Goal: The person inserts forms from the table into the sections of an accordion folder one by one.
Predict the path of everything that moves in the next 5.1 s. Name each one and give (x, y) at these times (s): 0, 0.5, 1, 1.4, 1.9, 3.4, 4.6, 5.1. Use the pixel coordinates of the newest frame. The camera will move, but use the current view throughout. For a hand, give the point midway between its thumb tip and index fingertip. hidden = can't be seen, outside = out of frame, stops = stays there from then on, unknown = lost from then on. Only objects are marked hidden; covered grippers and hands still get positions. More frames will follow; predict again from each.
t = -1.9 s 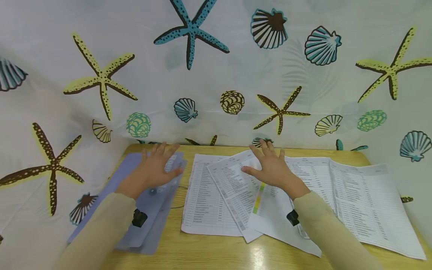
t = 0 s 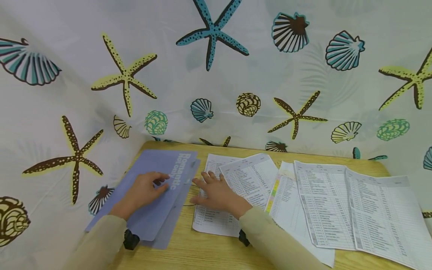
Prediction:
left hand: (163, 177) (164, 180) (165, 184) (164, 183) (160, 176) (166, 170) (142, 142) (143, 142)
right hand: (184, 183) (178, 187) (177, 190) stops

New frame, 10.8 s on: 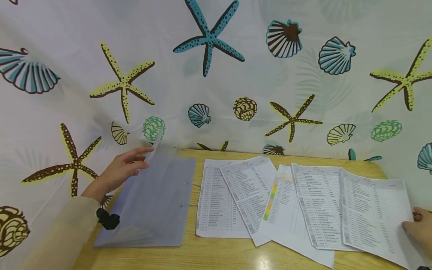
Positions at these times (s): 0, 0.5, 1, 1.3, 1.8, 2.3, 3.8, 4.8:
white printed form: hidden hidden hidden (361, 204) (348, 197) (333, 193) (299, 183) (274, 179)

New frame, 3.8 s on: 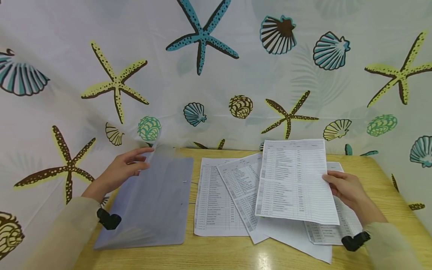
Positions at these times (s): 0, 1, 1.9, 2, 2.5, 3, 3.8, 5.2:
white printed form: (296, 180) (270, 177) (240, 173) (237, 173) (222, 172) (206, 171) (189, 176) (170, 180)
right hand: (302, 170) (277, 163) (251, 157) (249, 157) (236, 154) (223, 153) (207, 156) (187, 158)

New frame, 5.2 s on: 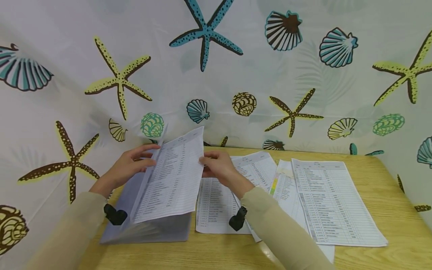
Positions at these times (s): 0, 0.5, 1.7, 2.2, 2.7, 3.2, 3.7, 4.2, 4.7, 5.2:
white printed form: (173, 177) (169, 178) (160, 179) (158, 180) (157, 180) (157, 178) (157, 178) (162, 181) stops
right hand: (190, 155) (185, 157) (169, 163) (166, 163) (164, 163) (164, 162) (163, 161) (171, 162) (210, 159) (247, 161)

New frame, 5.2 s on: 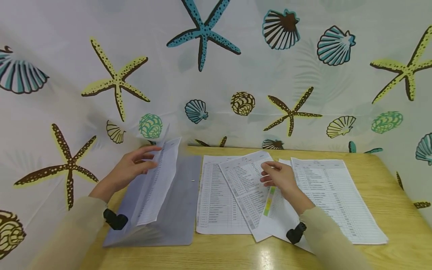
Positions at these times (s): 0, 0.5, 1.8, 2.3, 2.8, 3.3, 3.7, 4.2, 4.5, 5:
white printed form: (332, 199) (332, 199) (332, 199) (332, 199) (334, 200) (335, 200) (335, 199) (332, 198) (328, 197) (321, 191)
right hand: (247, 161) (274, 164) (331, 184) (337, 191) (335, 196) (334, 197) (334, 195) (336, 192) (333, 191) (326, 185)

